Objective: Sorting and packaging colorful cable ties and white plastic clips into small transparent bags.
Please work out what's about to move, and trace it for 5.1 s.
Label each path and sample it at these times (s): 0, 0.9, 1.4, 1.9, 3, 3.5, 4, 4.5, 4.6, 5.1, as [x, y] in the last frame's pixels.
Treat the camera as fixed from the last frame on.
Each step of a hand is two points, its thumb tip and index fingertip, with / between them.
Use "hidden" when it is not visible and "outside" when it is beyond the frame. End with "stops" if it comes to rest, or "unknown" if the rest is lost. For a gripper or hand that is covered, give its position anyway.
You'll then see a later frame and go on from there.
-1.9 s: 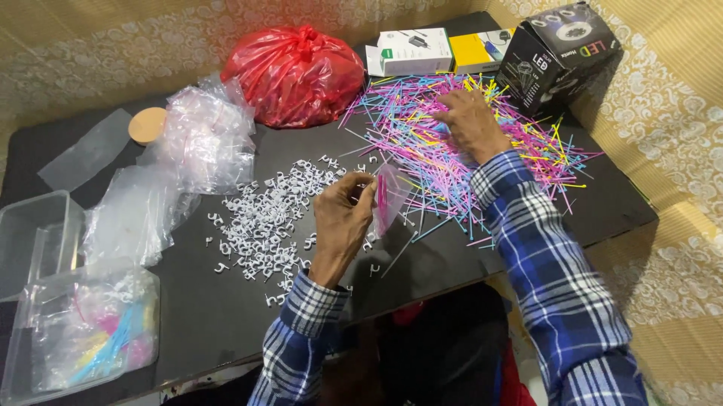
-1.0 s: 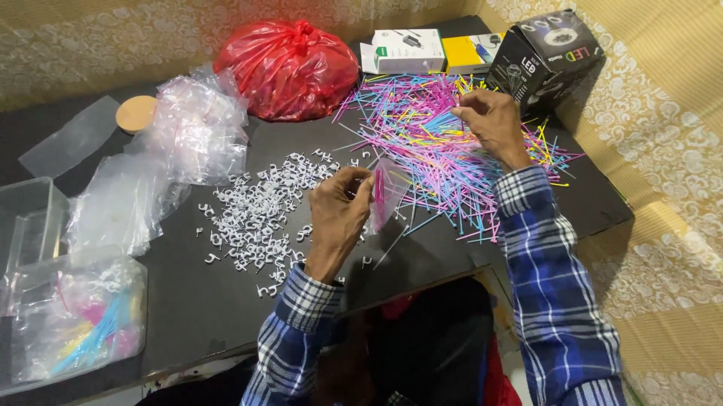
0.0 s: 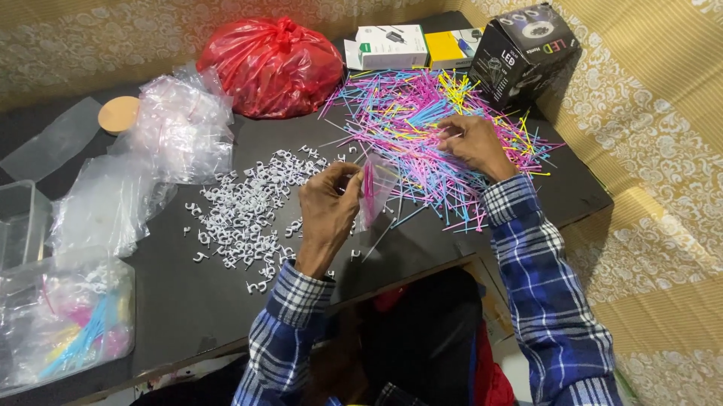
small clear bag of pink cable ties: [375, 189] [379, 191] [377, 190] [377, 188] [370, 180] [358, 184] [363, 183] [372, 184] stops
left hand: [360, 179]/[367, 176] [364, 179]/[370, 176] [363, 177]/[369, 175] [363, 175]/[369, 172] [358, 166]/[363, 165] [341, 172]/[346, 169] [347, 170]/[352, 167] [356, 170]/[362, 168] stops
right hand: [441, 147]/[434, 127] [442, 156]/[438, 154] [446, 154]/[445, 150] [450, 140]/[444, 133] [418, 138]/[410, 134] [391, 144]/[390, 141] [434, 123]/[436, 116] [464, 135]/[462, 122] [474, 138]/[462, 129] [425, 167]/[433, 161]

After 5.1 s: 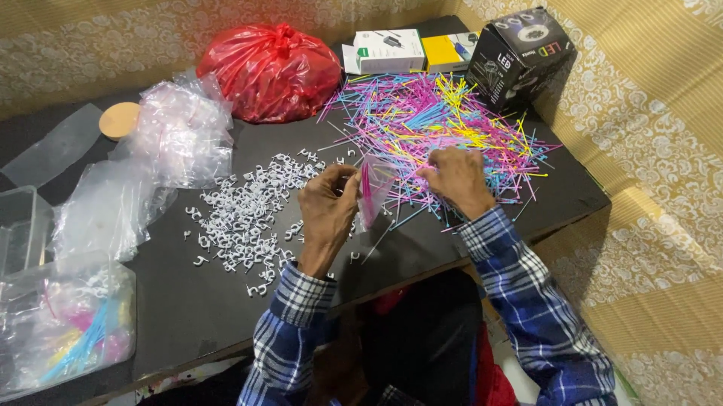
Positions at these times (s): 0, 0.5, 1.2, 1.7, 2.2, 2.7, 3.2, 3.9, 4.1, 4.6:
right hand: [422, 172]/[431, 166] [439, 165]/[437, 163] [446, 173]/[444, 144] [452, 165]/[447, 157] [446, 187]/[426, 178] [420, 192]/[421, 183] [434, 179]/[427, 169] [430, 186]/[428, 180] [439, 178]/[432, 170] [446, 181]/[433, 167]

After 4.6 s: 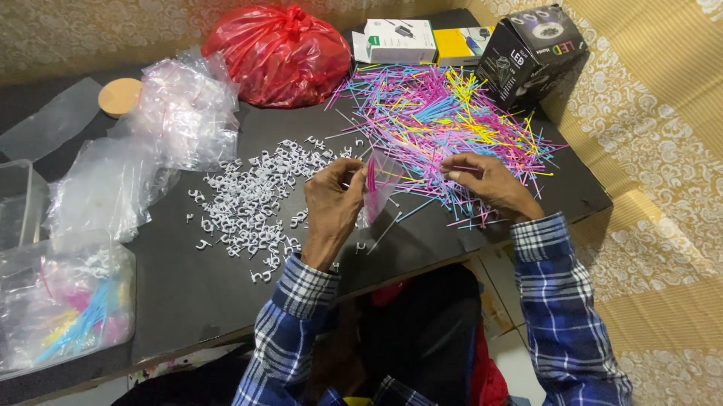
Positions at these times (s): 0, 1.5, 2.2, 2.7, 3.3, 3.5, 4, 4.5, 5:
pink cable tie: hidden hidden hidden hidden hidden hidden [451, 140] [455, 138] [460, 151]
right hand: [455, 177]/[442, 162] [424, 172]/[426, 171] [439, 167]/[439, 166] [454, 158]/[453, 152] [439, 165]/[433, 162] [431, 161]/[431, 159] [450, 148]/[447, 143] [454, 146]/[457, 140] [469, 147]/[469, 137]

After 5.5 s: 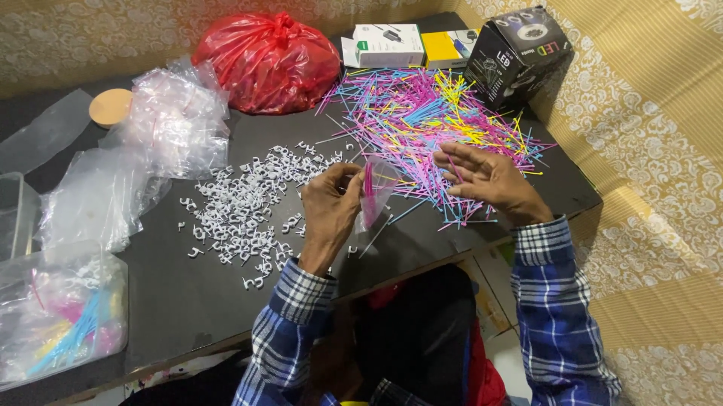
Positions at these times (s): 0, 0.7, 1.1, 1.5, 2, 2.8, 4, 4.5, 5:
small clear bag of pink cable ties: [374, 192] [377, 192] [376, 192] [379, 189] [384, 191] [374, 184] [370, 181] [379, 191] [358, 188]
pink cable tie: hidden hidden hidden [453, 152] [407, 158] hidden hidden hidden hidden
left hand: [364, 175]/[368, 175] [367, 176]/[370, 176] [365, 178]/[370, 176] [368, 176]/[373, 173] [373, 174]/[379, 173] [359, 168]/[362, 166] [355, 165]/[359, 159] [373, 172]/[378, 166] [364, 168]/[366, 161]
right hand: [448, 197]/[442, 146] [445, 170]/[446, 171] [433, 170]/[434, 169] [447, 142]/[450, 141] [403, 152]/[406, 143] [438, 167]/[438, 168] [454, 150]/[446, 145] [395, 169]/[382, 162] [376, 192]/[365, 169]

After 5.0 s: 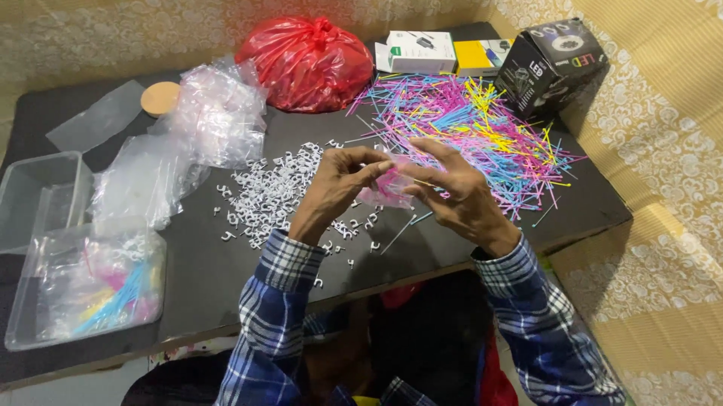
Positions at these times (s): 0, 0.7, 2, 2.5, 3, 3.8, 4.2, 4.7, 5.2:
small clear bag of pink cable ties: [387, 184] [312, 213] [217, 214] [208, 217] [220, 220] [209, 222] [209, 221] [208, 222] [192, 228]
left hand: [394, 165]/[397, 159] [299, 181]/[312, 171] [223, 222]/[210, 212] [205, 219]/[201, 213] [208, 218]/[210, 218] [200, 217]/[202, 219] [196, 217]/[196, 215] [195, 221]/[194, 218] [178, 240]/[173, 237]
right hand: [404, 189]/[396, 166] [329, 208]/[331, 199] [240, 212]/[238, 206] [236, 207]/[234, 203] [246, 201]/[244, 197] [232, 215]/[234, 199] [234, 220]/[234, 200] [234, 223]/[230, 207] [224, 214]/[227, 192]

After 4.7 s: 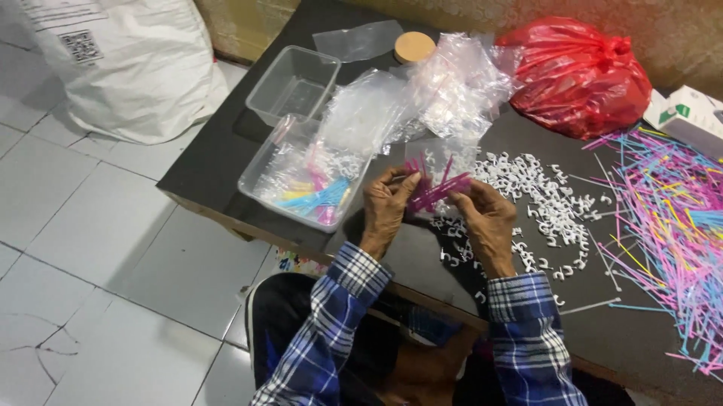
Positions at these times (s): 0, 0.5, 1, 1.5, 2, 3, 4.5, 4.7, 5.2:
small clear bag of pink cable ties: [437, 180] [449, 181] [319, 178] [312, 183] stops
left hand: [427, 173]/[423, 169] [430, 185]/[423, 180] [305, 188]/[269, 158] [297, 198]/[271, 153] [308, 192]/[300, 199] [422, 206]/[426, 193] [471, 148]/[467, 141] [484, 153]/[480, 144] [489, 158]/[477, 156]
right hand: [451, 194]/[457, 177] [472, 185]/[483, 165] [334, 160]/[345, 142] [331, 179]/[331, 162] [340, 179]/[338, 177] [462, 143]/[463, 126] [526, 156]/[531, 143] [535, 151]/[540, 144] [488, 171]/[509, 153]

